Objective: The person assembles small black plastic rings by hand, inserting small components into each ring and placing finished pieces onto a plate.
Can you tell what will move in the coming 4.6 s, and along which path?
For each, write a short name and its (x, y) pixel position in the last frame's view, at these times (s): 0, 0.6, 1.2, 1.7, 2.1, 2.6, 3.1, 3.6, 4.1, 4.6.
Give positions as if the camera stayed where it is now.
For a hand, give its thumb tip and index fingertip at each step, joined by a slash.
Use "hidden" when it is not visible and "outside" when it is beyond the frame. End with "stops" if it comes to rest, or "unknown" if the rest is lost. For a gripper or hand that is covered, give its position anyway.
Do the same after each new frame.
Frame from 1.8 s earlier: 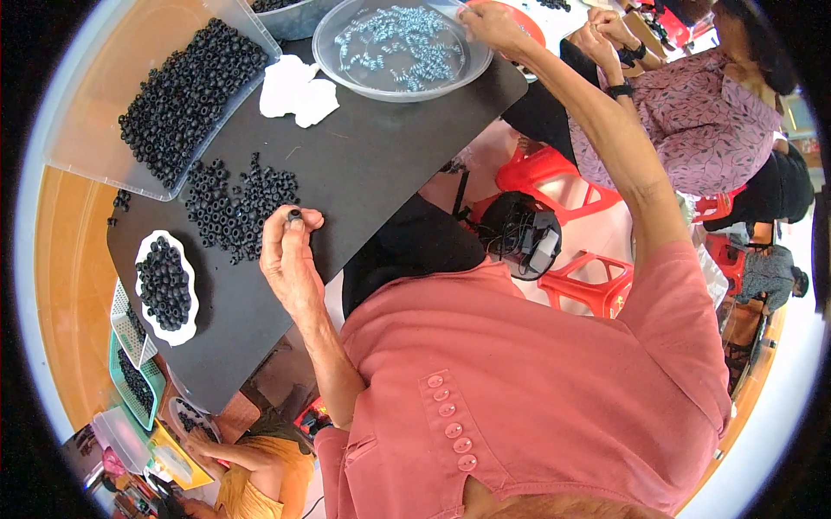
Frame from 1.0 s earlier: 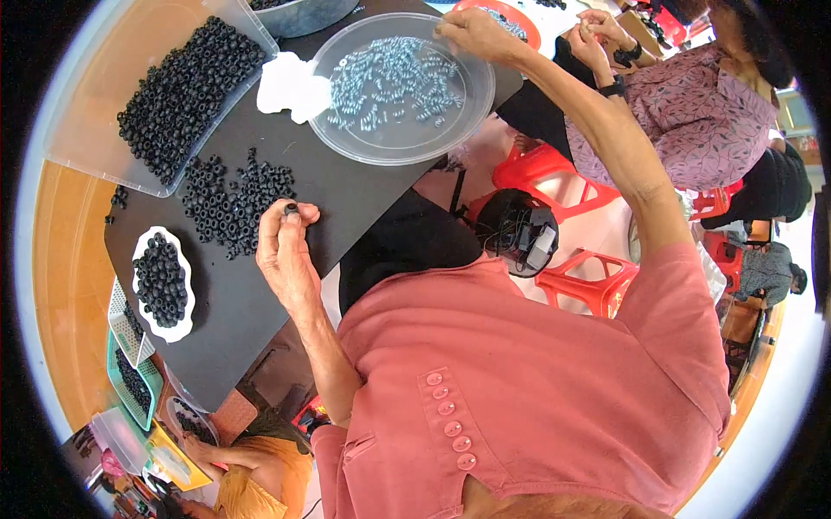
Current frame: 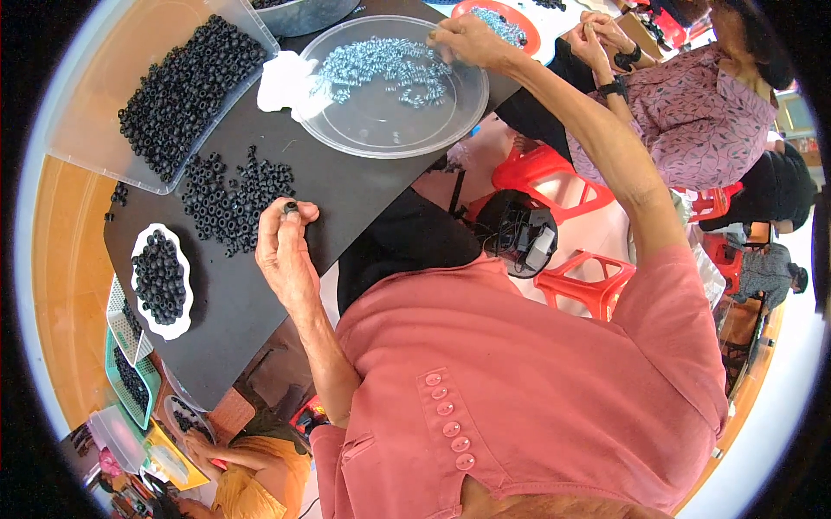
small blue spring: hidden hidden hidden hidden hidden hidden hidden (376, 68) (289, 195) hidden
right hand: (435, 34)/(432, 42) (431, 27)/(428, 33) (433, 19)/(436, 27) (415, 5)/(412, 3) (404, 62)/(396, 58) (398, 67)/(395, 65) (408, 52)/(407, 50) (387, 69)/(379, 60) (303, 196)/(291, 185) (296, 202)/(290, 194)

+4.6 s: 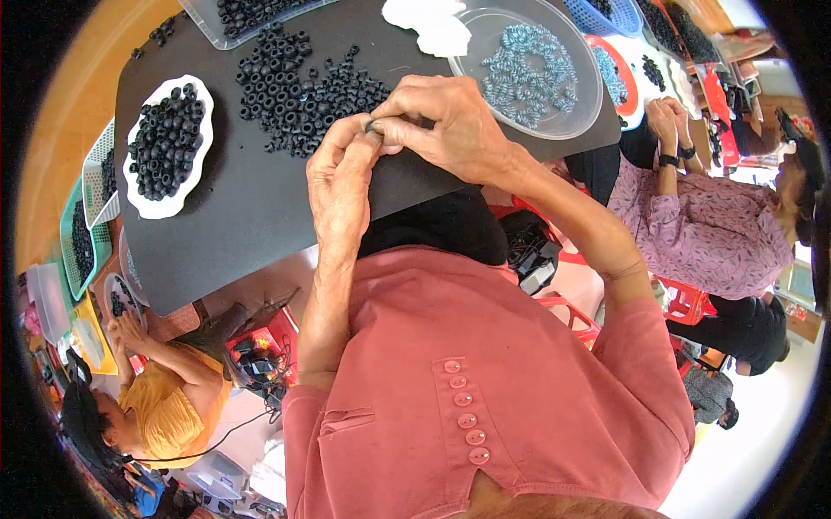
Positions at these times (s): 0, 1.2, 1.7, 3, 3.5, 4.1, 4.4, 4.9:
black plastic ring: (371, 127) (363, 129) (367, 131) (364, 130) (421, 32) hidden hidden hidden
left hand: (368, 132)/(380, 117) (361, 136)/(368, 119) (365, 138)/(373, 122) (355, 138)/(366, 127) (334, 156)/(356, 143) (350, 143)/(373, 144) (354, 146)/(376, 144) (357, 144)/(378, 144)
right hand: (387, 128)/(382, 116) (384, 126)/(363, 119) (380, 128)/(370, 118) (366, 143)/(356, 116) (427, 39)/(425, 15) (315, 36)/(305, 26) (321, 63)/(310, 51) (310, 44)/(302, 31)

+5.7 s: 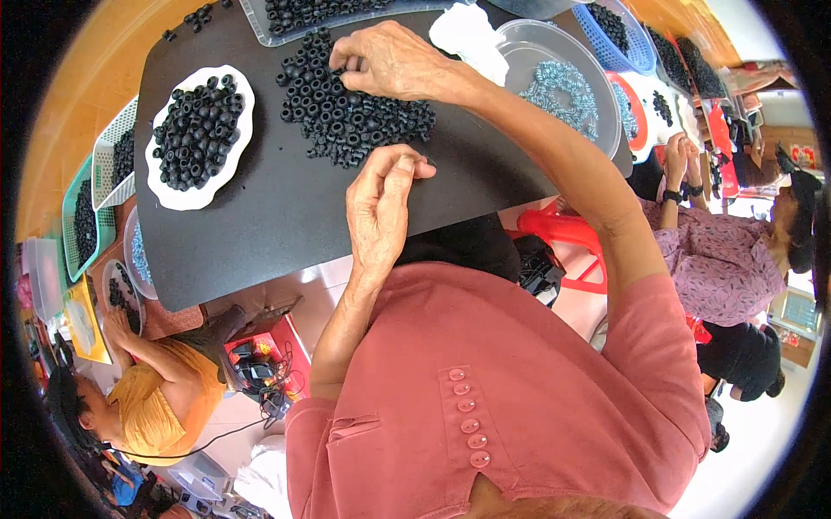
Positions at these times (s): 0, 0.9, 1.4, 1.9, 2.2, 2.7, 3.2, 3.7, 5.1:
black plastic ring: (340, 73) (369, 131) (381, 131) (386, 143) (392, 142) (328, 141) (369, 137) (379, 151) (391, 144)
left hand: (407, 158)/(421, 161) (355, 144)/(363, 134) (369, 143)/(378, 123) (380, 150)/(382, 137) (393, 154)/(394, 141) (325, 152)/(325, 131) (365, 143)/(371, 129) (375, 157)/(378, 146) (388, 151)/(390, 137)
right hand: (349, 75)/(340, 64) (381, 145)/(369, 119) (401, 137)/(387, 118) (399, 152)/(394, 133) (406, 150)/(409, 136) (434, 143)/(437, 128) (413, 134)/(409, 122) (535, 90)/(529, 79) (504, 52)/(504, 43)

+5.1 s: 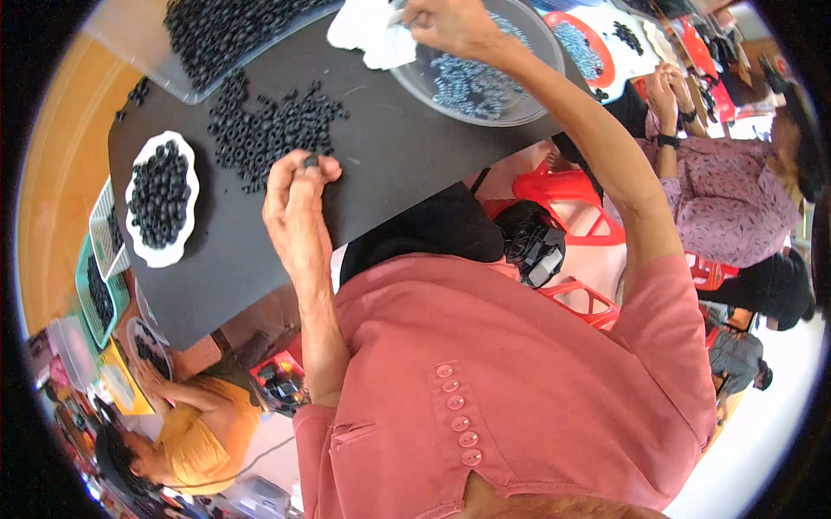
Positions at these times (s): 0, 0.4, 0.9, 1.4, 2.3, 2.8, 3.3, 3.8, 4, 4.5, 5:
small blue spring: (395, 19) (314, 150) hidden hidden hidden hidden hidden hidden hidden hidden hidden
small black plastic plunger: hidden hidden hidden hidden hidden hidden (286, 135) (316, 158) (316, 159) (312, 156) (322, 156)
right hand: (410, 27)/(410, 18) (327, 146)/(318, 139) (323, 159)/(321, 151) (322, 171)/(312, 161) (316, 120)/(307, 119) (262, 97)/(252, 94) (292, 127)/(288, 128) (328, 150)/(313, 144) (328, 155)/(315, 154) (326, 166)/(303, 145) (329, 171)/(313, 148)

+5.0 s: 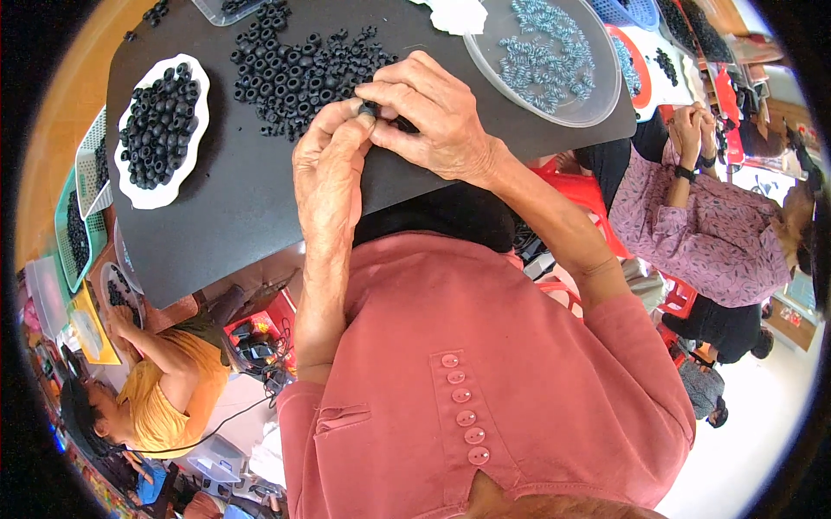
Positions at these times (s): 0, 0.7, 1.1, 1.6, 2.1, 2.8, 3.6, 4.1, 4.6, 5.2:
black plastic ring: hidden hidden hidden hidden hidden hidden (320, 39) (356, 100) (367, 108) (350, 118)
left hand: (356, 120)/(363, 104) (370, 120)/(373, 110) (363, 120)/(364, 106) (361, 125)/(371, 108) (350, 120)/(366, 110) (336, 130)/(358, 118) (350, 121)/(374, 118) (346, 108)/(343, 92) (365, 114)/(372, 96) (347, 125)/(351, 108)
right hand: (373, 124)/(366, 95) (381, 111)/(374, 96) (379, 116)/(370, 95) (375, 131)/(375, 103) (372, 129)/(364, 96) outside (329, 44)/(313, 33) (368, 108)/(355, 86) (384, 112)/(374, 99) (345, 21)/(343, 13)

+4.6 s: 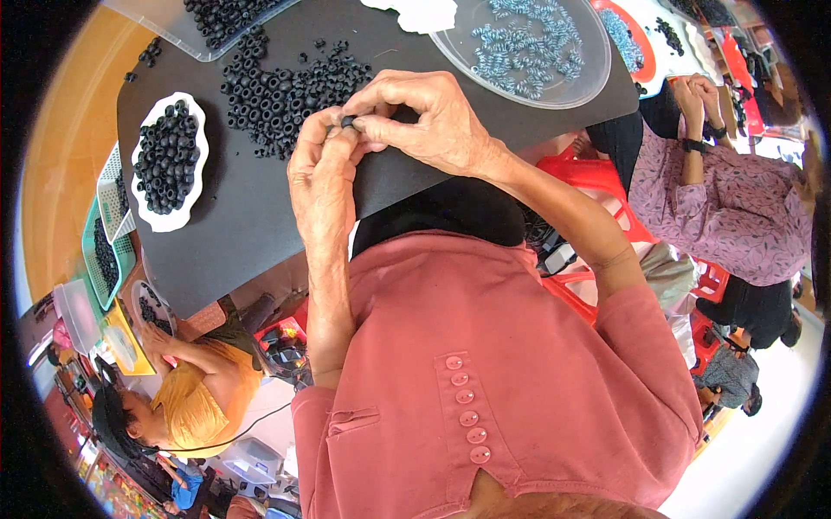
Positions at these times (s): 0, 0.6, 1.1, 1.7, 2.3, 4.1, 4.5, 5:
black plastic ring: (348, 122) (334, 133) (330, 134) (326, 130) (335, 126) (327, 126) (337, 127) (339, 124)
small black plastic plunger: hidden hidden hidden hidden hidden (314, 48) (338, 116) (340, 116)
left hand: (347, 128)/(352, 109) (332, 141)/(333, 124) (325, 145)/(325, 121) (323, 143)/(323, 119) (332, 135)/(335, 119) (324, 134)/(327, 119) (333, 135)/(338, 121) (334, 131)/(337, 118)
right hand: (364, 124)/(353, 112) (321, 38)/(317, 31) (321, 59)/(320, 52) (502, 19)/(495, 12) (421, 55)/(407, 42) (324, 44)/(318, 39) (348, 114)/(343, 111) (351, 113)/(339, 110)

